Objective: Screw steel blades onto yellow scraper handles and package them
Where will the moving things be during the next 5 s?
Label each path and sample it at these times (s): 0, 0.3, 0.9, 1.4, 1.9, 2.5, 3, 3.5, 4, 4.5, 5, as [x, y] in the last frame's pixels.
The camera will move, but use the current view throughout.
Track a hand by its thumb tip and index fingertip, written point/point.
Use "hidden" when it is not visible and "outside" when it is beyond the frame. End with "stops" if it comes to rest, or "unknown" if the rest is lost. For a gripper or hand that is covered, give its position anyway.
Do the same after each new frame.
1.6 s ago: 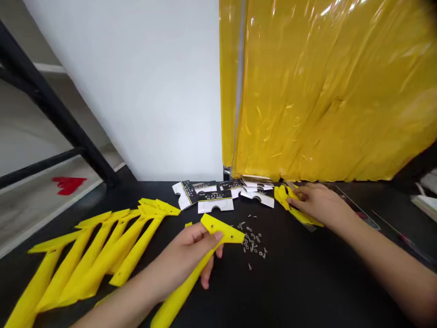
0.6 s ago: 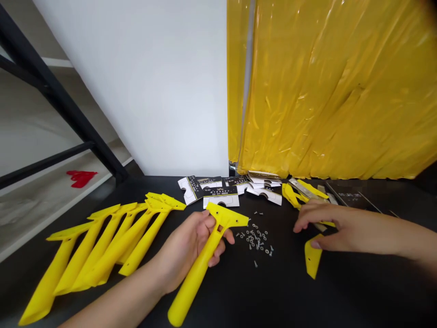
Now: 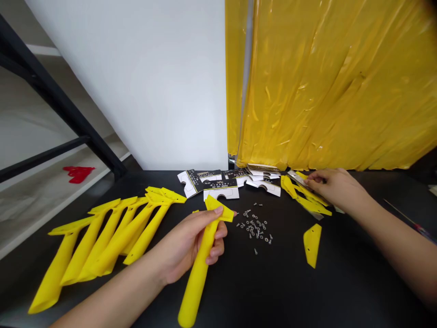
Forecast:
yellow scraper handle: [202, 259] [201, 257] [202, 259] [204, 254] [204, 258] [210, 274] [218, 276] [221, 278] [221, 277] [216, 267] [216, 266]
steel blade: [300, 179] [300, 178] [301, 179] [333, 163] [300, 183] [261, 229] [268, 242] [268, 243] [266, 242] [274, 222] [250, 209]
left hand: [224, 210]/[234, 217] [228, 213]/[220, 235] [228, 212]/[223, 231] [227, 216]/[225, 223] [232, 222]/[231, 233] [252, 233]/[246, 245] [260, 244]/[255, 257] [261, 244]/[256, 259] [260, 243]/[255, 259] [252, 230]/[246, 241] [248, 219]/[252, 236]
right hand: [307, 181]/[308, 183] [305, 184]/[309, 185] [311, 183]/[314, 183] [340, 156]/[346, 160] [305, 174]/[305, 177] [253, 205]/[252, 212] [257, 221]/[249, 210] [262, 223]/[251, 214] [257, 224]/[248, 209] [275, 210]/[270, 214] [264, 233]/[258, 228]

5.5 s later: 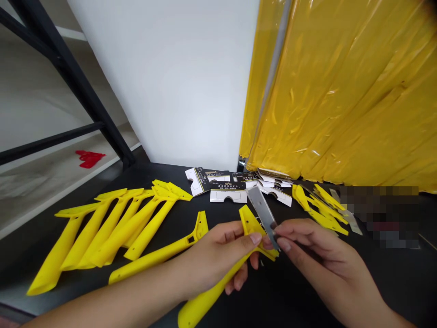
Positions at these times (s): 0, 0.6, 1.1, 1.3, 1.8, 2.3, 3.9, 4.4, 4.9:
yellow scraper handle: [225, 276] [219, 260] [218, 257] [220, 268] [219, 273] [218, 274] [213, 278] stops
yellow cover plate: [333, 248] [333, 248] [333, 248] [333, 248] [333, 248] [333, 248] [333, 248] [321, 269] [312, 252]
steel blade: [264, 217] [262, 222] [260, 232] [256, 235] [261, 231] [260, 232] [257, 233] stops
left hand: [265, 232]/[264, 249] [258, 223]/[251, 237] [261, 232]/[252, 244] [264, 239]/[255, 257] [264, 236]/[253, 258] [264, 236]/[253, 256] [261, 231]/[246, 261] [259, 230]/[249, 259] [257, 228]/[248, 252]
right hand: [280, 242]/[274, 235] [276, 238]/[267, 230] [274, 244]/[270, 250] [274, 242]/[276, 254] [271, 239]/[279, 258] [265, 239]/[275, 253] [287, 221]/[293, 231] [323, 260]/[322, 260] [305, 239]/[316, 245]

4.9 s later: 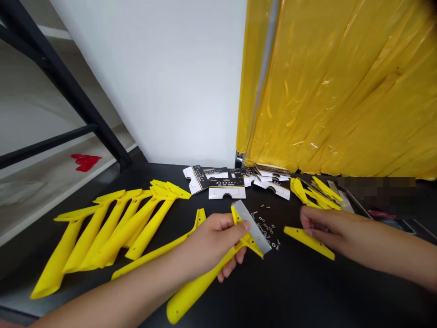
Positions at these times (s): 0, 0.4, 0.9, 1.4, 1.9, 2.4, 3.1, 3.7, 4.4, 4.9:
yellow scraper handle: [213, 271] [213, 275] [215, 276] [216, 280] [217, 281] [217, 281] [220, 281] [228, 266] [222, 280] [217, 274]
yellow cover plate: [309, 242] [283, 221] [288, 212] [282, 227] [282, 241] [265, 234] [257, 236] [261, 230] [255, 230] [247, 220]
steel blade: [253, 227] [255, 230] [256, 233] [257, 234] [258, 236] [257, 238] [261, 227] [268, 222] [255, 216] [249, 207]
left hand: [255, 223]/[246, 246] [255, 226]/[253, 246] [256, 228]/[255, 247] [257, 229]/[259, 249] [259, 230]/[261, 250] [258, 231]/[257, 253] [261, 241]/[256, 259] [254, 251]/[264, 207] [260, 228]/[251, 250] [250, 216]/[245, 236]
right hand: [303, 230]/[314, 236] [282, 217]/[278, 223] [289, 219]/[304, 232] [274, 218]/[271, 218] [273, 230]/[262, 224] [263, 234]/[261, 240] [262, 239]/[265, 243] [273, 246]/[283, 265] [278, 226]/[276, 247] [283, 235]/[272, 239]

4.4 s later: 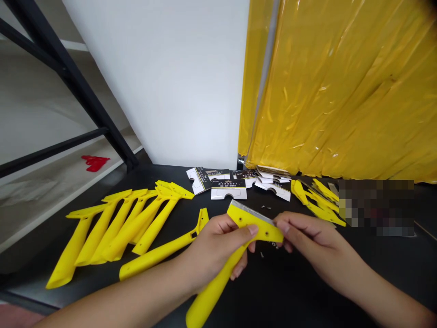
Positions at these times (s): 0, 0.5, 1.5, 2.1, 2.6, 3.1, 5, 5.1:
yellow scraper handle: [223, 272] [219, 267] [219, 267] [219, 269] [220, 273] [222, 269] [214, 258] [215, 256]
yellow cover plate: [255, 227] [247, 217] [249, 219] [249, 219] [250, 222] [249, 221] [235, 210] [236, 209]
steel blade: [255, 214] [249, 205] [251, 208] [251, 208] [252, 210] [251, 210] [237, 199] [237, 198]
red-handled screwdriver: [427, 232] [427, 232] [427, 232] [427, 232] [427, 232] [427, 232] hidden [396, 161]
left hand: [259, 225]/[251, 245] [250, 213]/[245, 233] [252, 216]/[246, 234] [252, 217]/[246, 234] [254, 220]/[248, 242] [251, 218]/[249, 243] [239, 208]/[237, 230] [239, 208]/[238, 228]
right hand: [276, 223]/[275, 243] [283, 234]/[272, 237] [277, 229]/[273, 233] stops

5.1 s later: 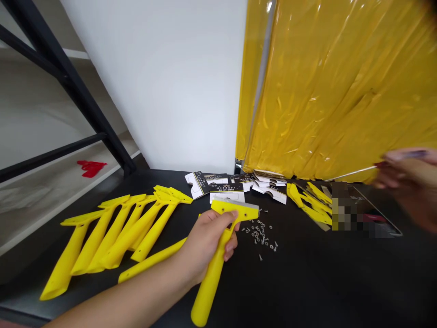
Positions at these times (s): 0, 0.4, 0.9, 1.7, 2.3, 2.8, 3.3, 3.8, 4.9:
yellow scraper handle: [216, 260] [218, 257] [218, 258] [219, 258] [227, 274] [228, 274] [227, 274] [227, 275] [224, 278]
yellow cover plate: [236, 212] [235, 210] [235, 211] [236, 212] [252, 232] [254, 234] [254, 234] [254, 234] [249, 232]
steel blade: [236, 202] [236, 202] [236, 202] [237, 202] [253, 222] [256, 225] [255, 225] [256, 225] [252, 222]
red-handled screwdriver: [379, 166] [295, 198] [293, 199] [296, 199] [310, 215] [301, 217] [301, 219] [299, 220] [293, 247]
small steel screw: hidden hidden [261, 211] [271, 211] [268, 234] [264, 237] [263, 237] [263, 238] [258, 238]
left hand: [239, 211]/[237, 231] [238, 209]/[237, 228] [239, 210]/[237, 229] [239, 211]/[238, 230] [254, 230]/[249, 247] [255, 233]/[252, 248] [255, 233]/[251, 250] [256, 232]/[252, 249] [255, 232]/[247, 251]
right hand: [373, 162]/[385, 164] [296, 189]/[297, 195] [293, 190]/[293, 196] [298, 189]/[298, 194] [314, 202]/[311, 208] [305, 206]/[304, 215] [304, 209]/[304, 217] [303, 209]/[301, 216] [295, 260]/[286, 248]

